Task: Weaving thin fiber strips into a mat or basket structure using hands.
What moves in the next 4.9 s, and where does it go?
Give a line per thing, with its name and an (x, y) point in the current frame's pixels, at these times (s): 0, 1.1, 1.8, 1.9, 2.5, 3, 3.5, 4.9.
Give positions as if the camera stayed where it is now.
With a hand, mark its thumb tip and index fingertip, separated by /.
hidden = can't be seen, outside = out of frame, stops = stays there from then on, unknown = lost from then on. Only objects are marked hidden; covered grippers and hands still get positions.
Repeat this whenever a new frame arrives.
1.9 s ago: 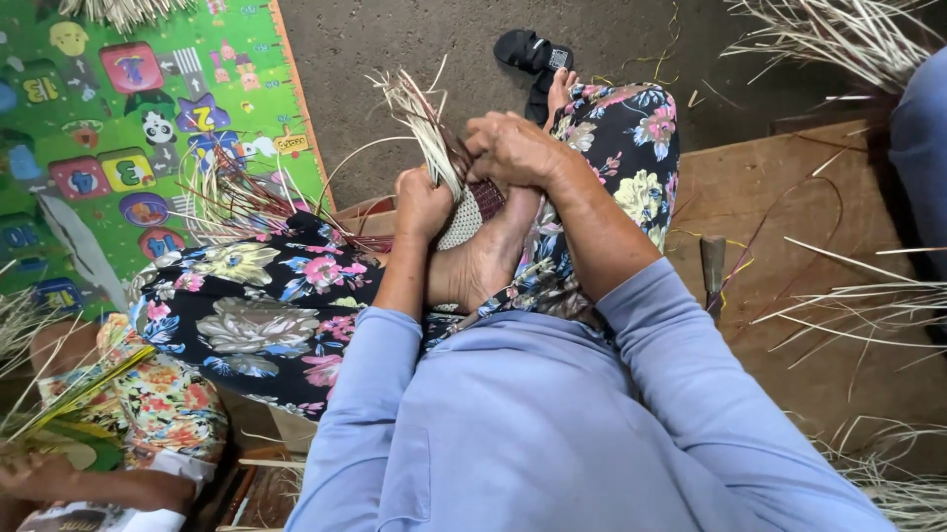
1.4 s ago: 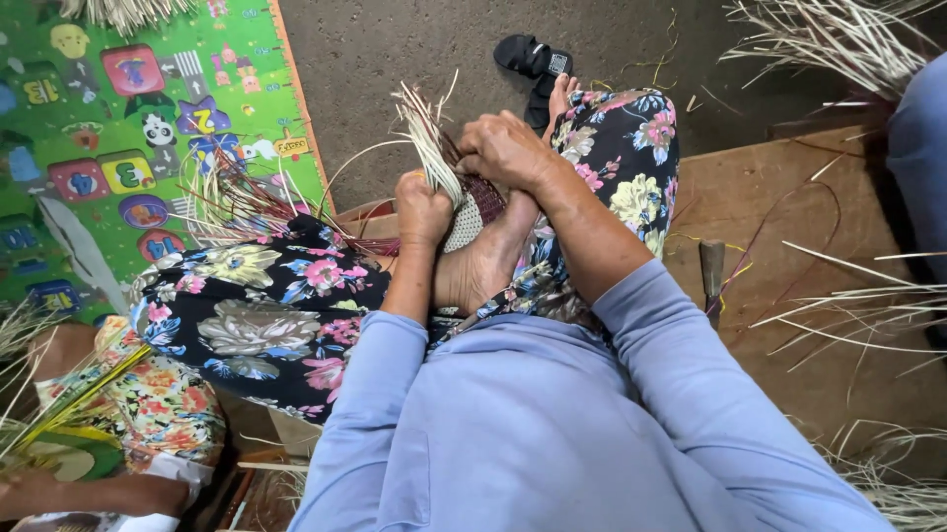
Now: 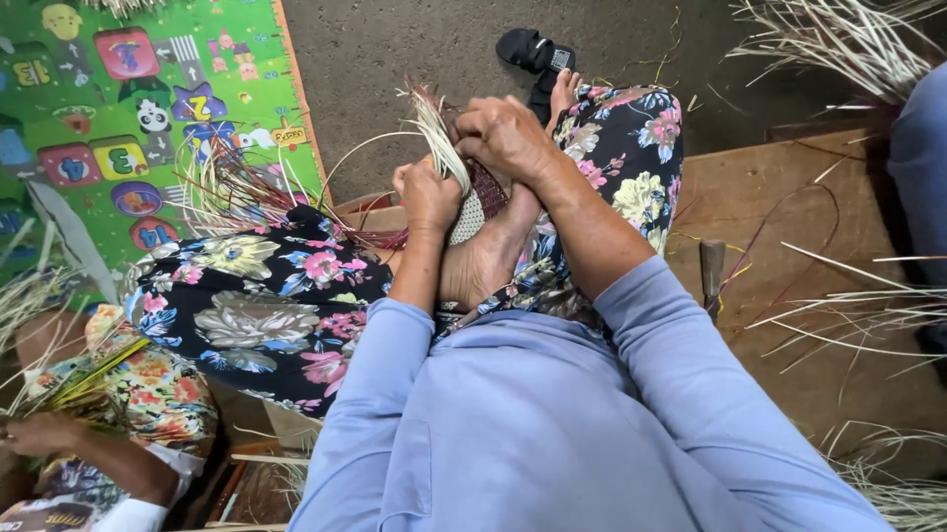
cream and maroon woven piece with loose strands: (469, 207) (458, 212) stops
left hand: (454, 177)/(447, 181) (432, 152)/(433, 157) (429, 118)/(417, 124) (411, 115)/(402, 117) (384, 88)/(383, 93) (361, 70)/(356, 68) (323, 61)/(326, 58) (439, 138)/(433, 140)
right hand: (459, 150)/(466, 147) (417, 162)/(439, 151) (445, 195)/(441, 184) (468, 226)/(463, 217) (521, 272)/(515, 271) (559, 281)/(551, 293) (590, 314)/(555, 313) (470, 153)/(473, 155)

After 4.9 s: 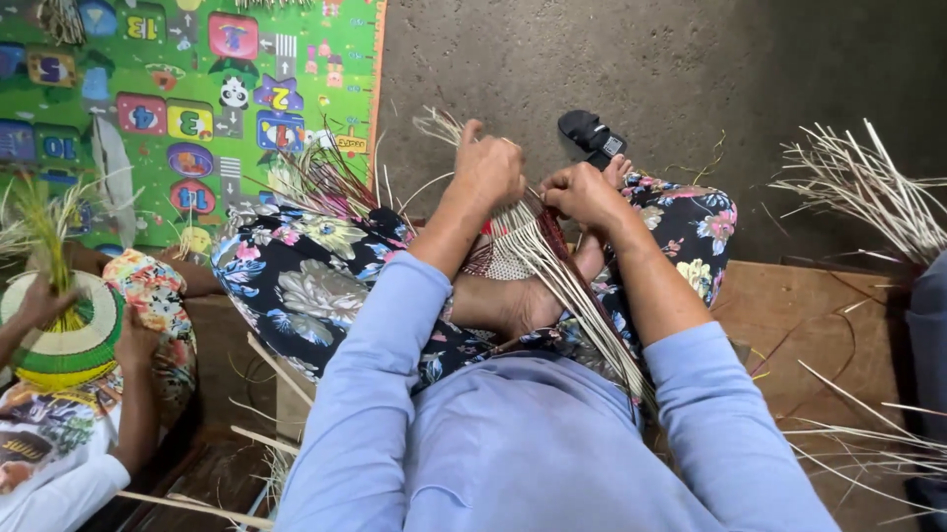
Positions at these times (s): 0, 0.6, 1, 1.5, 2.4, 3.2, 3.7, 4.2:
cream and maroon woven piece with loose strands: (509, 248) (535, 261) (535, 253) (541, 255) (549, 261) (550, 259) (544, 254) (553, 259)
left hand: (518, 177)/(511, 177) (548, 214)/(556, 203) (535, 205)/(538, 194) (550, 211)/(542, 198) stops
right hand: (543, 197)/(543, 200) (546, 167)/(542, 167) (677, 114)/(670, 110) (539, 199)/(538, 204) (536, 220)/(534, 223) (620, 139)/(607, 144) (544, 171)/(539, 184) (623, 136)/(609, 142)

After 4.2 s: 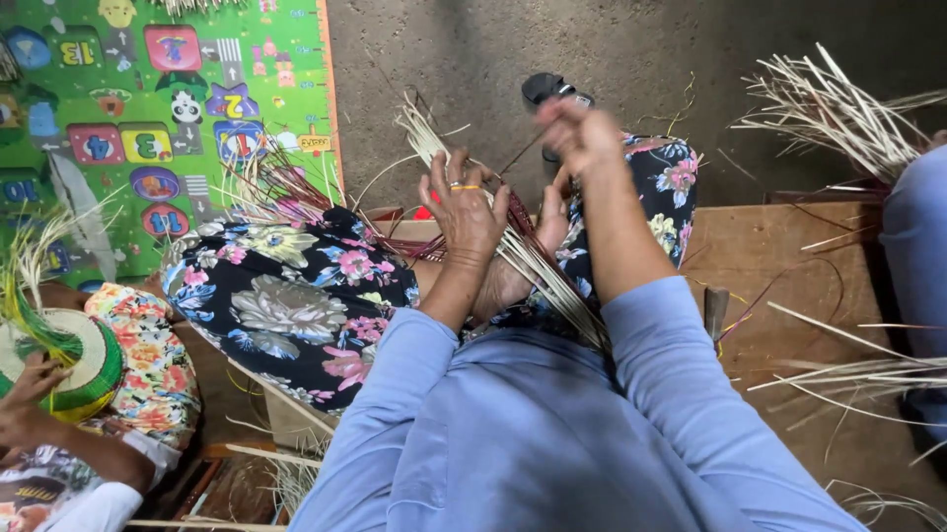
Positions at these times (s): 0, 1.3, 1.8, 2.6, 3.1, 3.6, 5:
cream and maroon woven piece with loose strands: (512, 236) (470, 247) (471, 231) (473, 228) (479, 228) stops
single maroon fiber strip: (518, 155) (399, 214) (464, 206) (457, 188) (464, 190) (456, 210) (458, 212)
left hand: (503, 193)/(490, 180) (465, 183)/(470, 184) (438, 228)/(436, 230) (410, 187)/(421, 199) (422, 208)/(419, 203) (379, 271)/(385, 263) unknown
right hand: (568, 99)/(554, 107) (449, 212)/(446, 216) (495, 176)/(493, 176) (499, 179)/(497, 182) (502, 179)/(500, 178) (507, 180)/(504, 181) (501, 172)/(502, 179)

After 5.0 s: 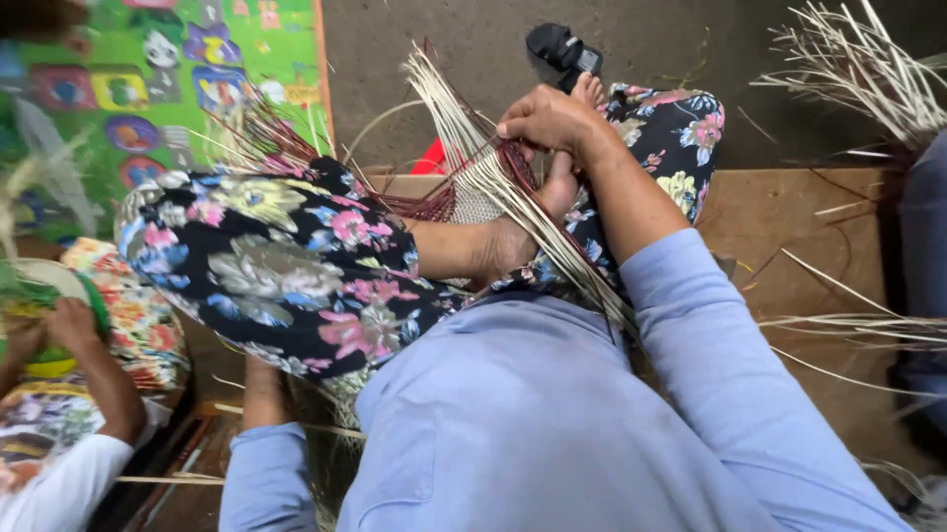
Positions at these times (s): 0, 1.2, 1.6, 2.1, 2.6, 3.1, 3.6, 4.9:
cream and maroon woven piece with loose strands: (479, 186) (463, 203) stops
single maroon fiber strip: (456, 171) (380, 161) (294, 263) (297, 251) (286, 278) (303, 242) (290, 216) hidden
right hand: (504, 129)/(504, 137) (468, 189)/(475, 178) (451, 192)/(470, 185) (443, 171)/(466, 166) (476, 186)/(478, 171) (456, 184)/(474, 175) (454, 170)/(470, 165) (456, 189)/(473, 178)

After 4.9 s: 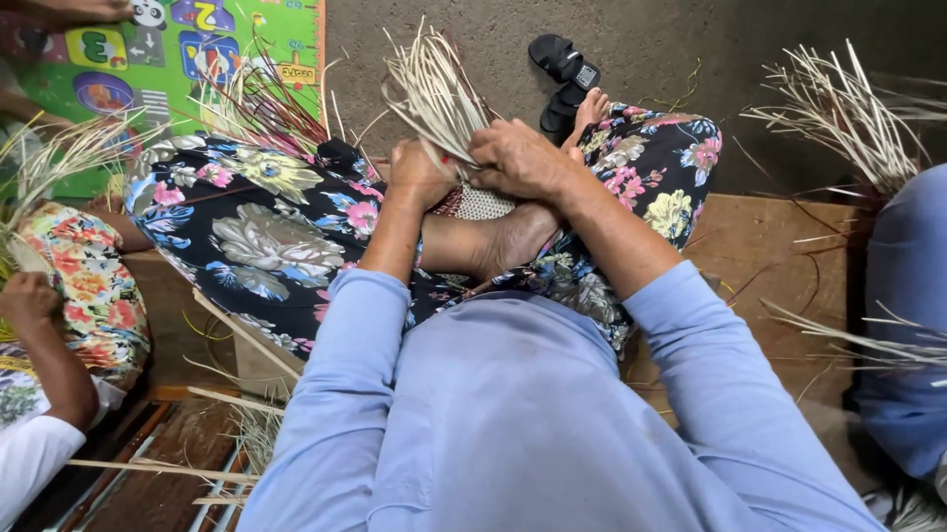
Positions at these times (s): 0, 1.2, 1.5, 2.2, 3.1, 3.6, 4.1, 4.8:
left hand: (456, 160)/(446, 169) (454, 167)/(453, 166) (444, 168)/(444, 172) (455, 171)/(454, 170) (451, 164)/(446, 165) (461, 173)/(458, 174) stops
right hand: (470, 180)/(488, 170) (474, 155)/(492, 153) (476, 158)/(497, 156) (478, 143)/(492, 144) (484, 174)/(498, 165) (480, 154)/(499, 152) (482, 156)/(499, 154) (474, 149)/(497, 147)

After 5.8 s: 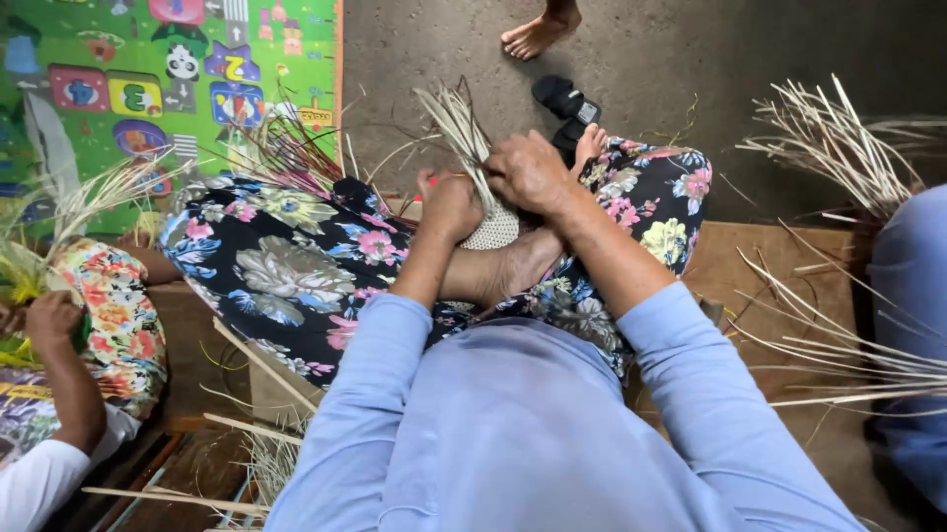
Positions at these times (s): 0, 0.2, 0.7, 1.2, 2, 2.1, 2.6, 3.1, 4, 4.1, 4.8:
left hand: (475, 203)/(471, 205) (478, 199)/(470, 203) (481, 197)/(472, 202) (471, 190)/(471, 195) (476, 194)/(473, 199) (476, 197)/(472, 201) (476, 192)/(479, 194) (477, 195)/(474, 197) (484, 189)/(476, 195) (488, 187)/(478, 192) (488, 185)/(485, 191)
right hand: (485, 186)/(501, 178) (488, 187)/(502, 179) (501, 194)/(517, 186) (496, 184)/(512, 179) (499, 193)/(508, 183) (504, 193)/(514, 183) (498, 184)/(512, 177) (495, 169)/(507, 164) (508, 182)/(514, 174) (506, 181)/(512, 175) (508, 173)/(520, 171)

